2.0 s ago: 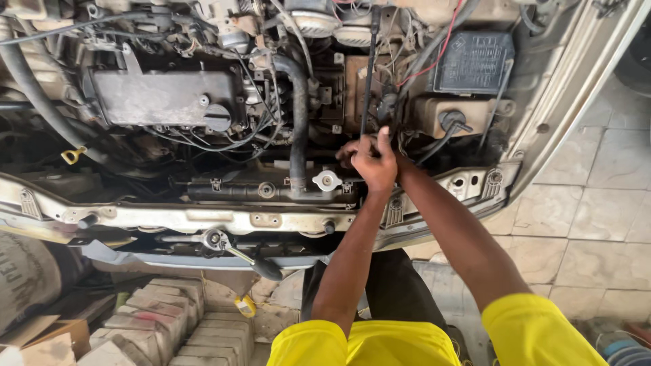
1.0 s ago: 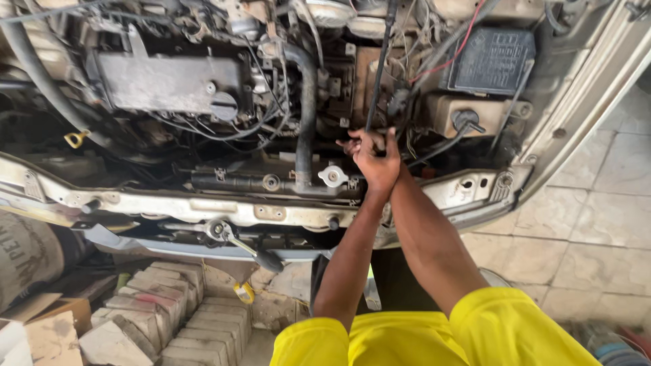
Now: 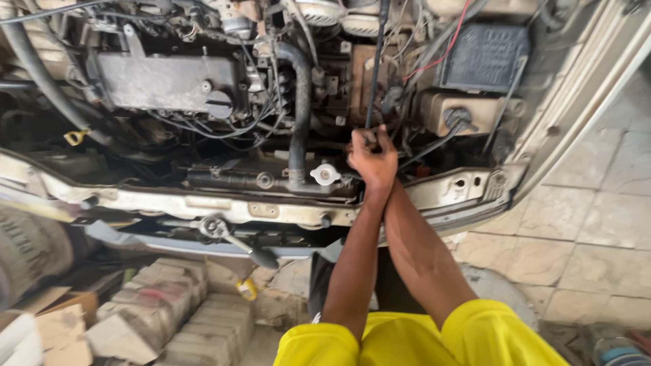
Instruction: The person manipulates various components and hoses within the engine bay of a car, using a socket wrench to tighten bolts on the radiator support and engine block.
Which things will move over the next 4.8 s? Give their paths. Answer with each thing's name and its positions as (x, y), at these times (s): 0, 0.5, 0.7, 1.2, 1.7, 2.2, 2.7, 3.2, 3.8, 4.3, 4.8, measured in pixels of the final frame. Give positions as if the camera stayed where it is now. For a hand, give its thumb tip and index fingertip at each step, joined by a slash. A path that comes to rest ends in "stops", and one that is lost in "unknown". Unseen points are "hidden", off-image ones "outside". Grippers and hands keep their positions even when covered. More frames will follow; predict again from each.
black T-handle socket wrench: (375, 73) (376, 83) (375, 69) (365, 73) (371, 85) (379, 76) (384, 80) (385, 73) (387, 71) (388, 65) (393, 95)
left hand: (382, 126)/(373, 141) (409, 137)/(401, 138) (413, 137)/(406, 136) (394, 134)/(390, 128) (386, 131)/(384, 123) (380, 134)/(379, 123) (393, 143)/(369, 126) (411, 133)/(362, 115) (364, 117)/(364, 123) (343, 120)/(363, 110) (365, 198)/(368, 149)
right hand: (380, 128)/(372, 139) (386, 131)/(381, 130) (368, 130)/(365, 124) (358, 131)/(350, 125) (364, 145)/(368, 147) (374, 132)/(379, 136) (389, 101)/(372, 121) (392, 98)/(380, 117) (380, 90)/(372, 107) (371, 102)/(378, 115) (395, 158)/(396, 162)

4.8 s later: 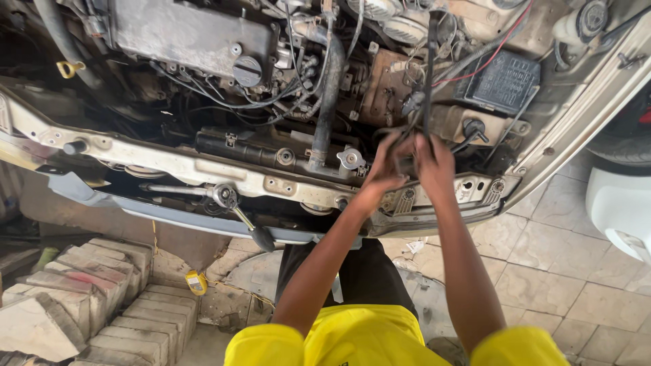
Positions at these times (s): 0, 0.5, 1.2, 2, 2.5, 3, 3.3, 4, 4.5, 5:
black T-handle socket wrench: (428, 86) (366, 207) (369, 199) (386, 196) stops
translucent ribbed plastic cup: hidden hidden hidden hidden hidden hidden (488, 48) (520, 62) (481, 130) (453, 134)
left hand: (398, 174)/(397, 133) (331, 173)/(324, 164) (323, 183)/(320, 175) (333, 164)/(329, 167) (335, 167)/(332, 171) (336, 165)/(333, 169) (335, 164)/(333, 170) (332, 162)/(331, 167) stops
right hand: (417, 145)/(416, 150) (411, 233)/(413, 224) (404, 210)/(397, 202) (416, 134)/(415, 127) unknown

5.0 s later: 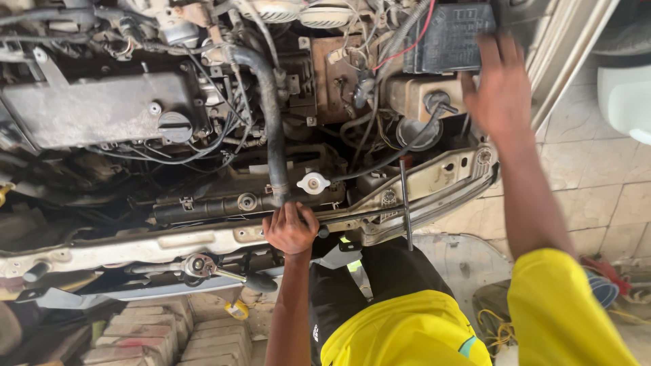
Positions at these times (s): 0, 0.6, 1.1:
thin grey metal rod tool: (467, 122) (479, 104) (470, 115)
right hand: (465, 78)/(479, 49) (505, 96)/(498, 97) (475, 129)/(476, 117)

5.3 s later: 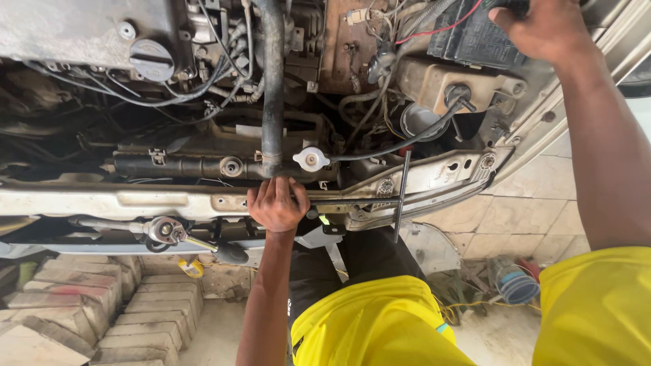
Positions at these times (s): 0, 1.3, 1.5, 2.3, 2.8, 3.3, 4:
black T-handle socket wrench: (358, 201) (358, 201) (358, 201) (358, 201) (358, 201) (358, 201) (334, 188)
left hand: (287, 179)/(289, 186) (282, 179)/(282, 188) (282, 180)/(282, 188) (281, 180)/(282, 188) (282, 179)/(284, 186) (281, 181)/(283, 187) (309, 202)/(292, 180)
right hand: (492, 18)/outside (473, 58)/outside (473, 59)/outside (465, 57)/outside (387, 197)/(398, 179) (369, 219)/(371, 202) (368, 213)/(370, 192)

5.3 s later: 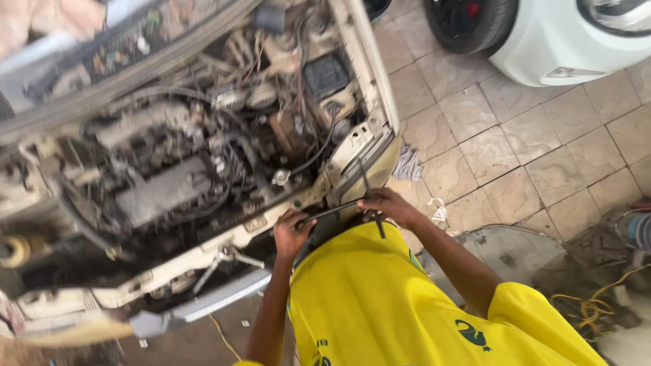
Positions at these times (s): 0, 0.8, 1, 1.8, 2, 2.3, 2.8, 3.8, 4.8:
black T-handle socket wrench: (338, 208) (412, 133) (410, 100) (361, 164) (345, 207) (335, 215) (331, 211) (340, 206) (330, 206)
chrome ratchet wrench with extension: (232, 255) (232, 255) (232, 255) (232, 255) (232, 255) (232, 255) (232, 255) (221, 232) (195, 321)
left hand: (313, 221)/(306, 215) (300, 222)/(294, 214) (295, 235)/(292, 230) (299, 232)/(291, 224) (298, 229)/(299, 222) (275, 232)/(278, 233) (275, 231)/(279, 229) (241, 221)/(249, 225) (224, 285)/(232, 292)
right hand: (360, 203)/(359, 201) (433, 135)/(429, 133) (430, 99)/(436, 96) (382, 157)/(382, 154) (364, 197)/(364, 192) (356, 206)/(359, 201) (356, 202)/(357, 196) (359, 202)/(362, 197) (351, 198)/(352, 193)

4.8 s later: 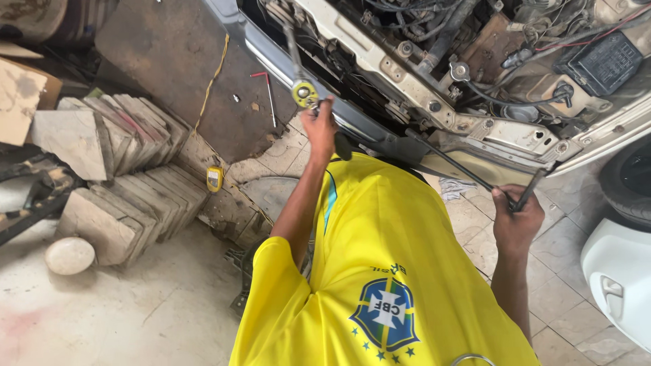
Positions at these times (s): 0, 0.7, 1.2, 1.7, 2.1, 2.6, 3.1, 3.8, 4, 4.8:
black T-handle socket wrench: (463, 169) (444, 186) (393, 207) (319, 214) (261, 187) (185, 165) (251, 107) stops
chrome ratchet wrench with extension: (308, 99) (242, 202) (228, 276) (198, 269) (196, 281) (200, 305) (193, 282) (198, 225) (230, 214) (453, 180)
left hand: (330, 100)/(328, 112) (266, 196)/(265, 203) (245, 264)/(247, 274) (215, 264)/(215, 269) (212, 276)/(214, 282) (215, 296)/(221, 302) (210, 278)/(216, 285) (208, 227)/(212, 240) (235, 215)/(244, 223) (463, 189)/(470, 180)
right hand: (495, 191)/(503, 191) (469, 196)/(475, 194) (410, 202)/(413, 205) (329, 222)/(332, 217) (259, 193)/(262, 192) (186, 179)/(185, 165) (250, 204)/(249, 196) (276, 232)/(279, 220) (276, 247)/(280, 229) (444, 222)/(463, 216)

